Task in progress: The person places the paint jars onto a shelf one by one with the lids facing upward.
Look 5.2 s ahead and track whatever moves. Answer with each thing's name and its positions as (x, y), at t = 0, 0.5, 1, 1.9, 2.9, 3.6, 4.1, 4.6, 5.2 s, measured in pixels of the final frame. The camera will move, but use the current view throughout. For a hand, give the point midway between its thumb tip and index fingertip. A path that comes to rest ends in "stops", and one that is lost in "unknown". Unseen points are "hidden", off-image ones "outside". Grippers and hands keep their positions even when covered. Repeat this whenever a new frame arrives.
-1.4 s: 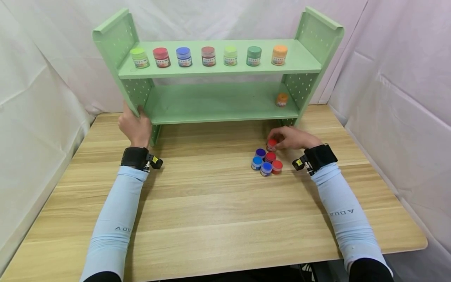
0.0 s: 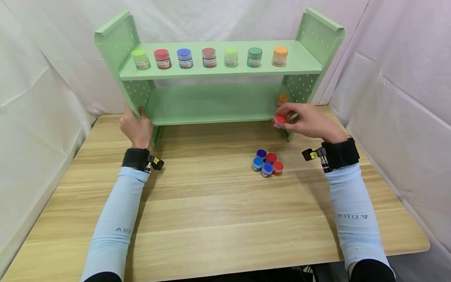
coral red paint jar: (280, 121) (269, 103) (265, 102) stops
dark red paint jar: (271, 159) (271, 159) (271, 159) (271, 159) (271, 159) (271, 159) (273, 156) (275, 150) (275, 147)
right hand: (280, 121) (268, 104) (263, 101) (262, 101) (263, 128) (268, 151) (272, 153) (276, 146) (274, 148)

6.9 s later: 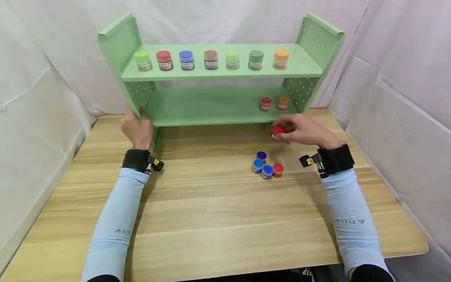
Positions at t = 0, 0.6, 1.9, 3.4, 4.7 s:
dark red paint jar: (278, 133) (256, 113) (248, 105) stops
bright red paint jar: (278, 170) (278, 170) (278, 170) (278, 170) (279, 158)
right hand: (276, 133) (254, 113) (245, 101) (272, 150) (280, 155)

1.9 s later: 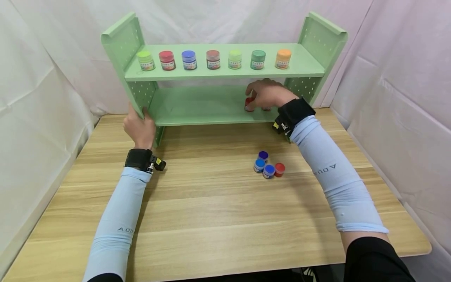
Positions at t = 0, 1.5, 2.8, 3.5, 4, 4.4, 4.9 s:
bright red paint jar: (279, 170) (279, 170) (281, 158) (278, 152) stops
right hand: (247, 100) (273, 150) (282, 155) (281, 148) (277, 154) stops

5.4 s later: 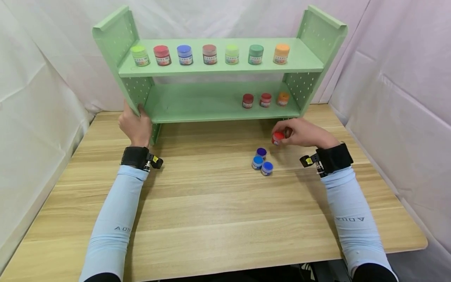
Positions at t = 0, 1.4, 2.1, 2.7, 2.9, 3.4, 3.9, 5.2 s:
bright red paint jar: (278, 138) (230, 103) stops
right hand: (276, 139) (228, 103) (227, 100) (230, 96) (239, 98) (258, 135) (262, 143) (262, 148)

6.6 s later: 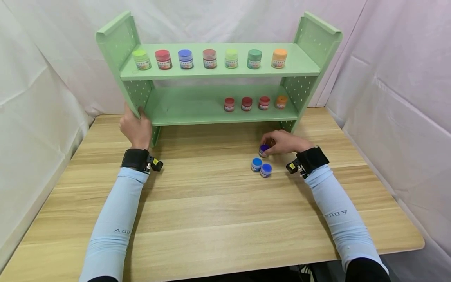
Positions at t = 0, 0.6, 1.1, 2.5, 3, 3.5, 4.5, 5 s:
dark indigo paint jar: (264, 150) (266, 149) (266, 141) (211, 109) (212, 106) stops
right hand: (263, 152) (266, 149) (265, 141) (209, 106) (210, 103) (210, 103) (236, 126) (254, 149)

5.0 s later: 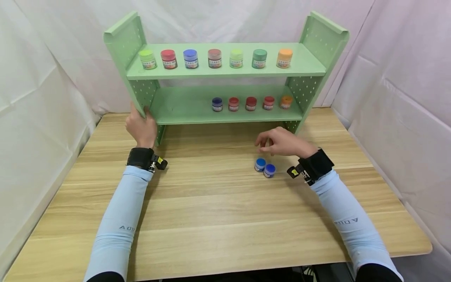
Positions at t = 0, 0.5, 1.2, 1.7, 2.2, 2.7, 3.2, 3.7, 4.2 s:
sky blue paint jar: (260, 164) (259, 165) (261, 157) (262, 155) (263, 155) (263, 153) (257, 143) (222, 120) (203, 112)
right hand: (258, 149) (259, 159) (261, 155) (260, 155) (260, 157) (261, 153) (255, 142) (218, 118) (200, 111)

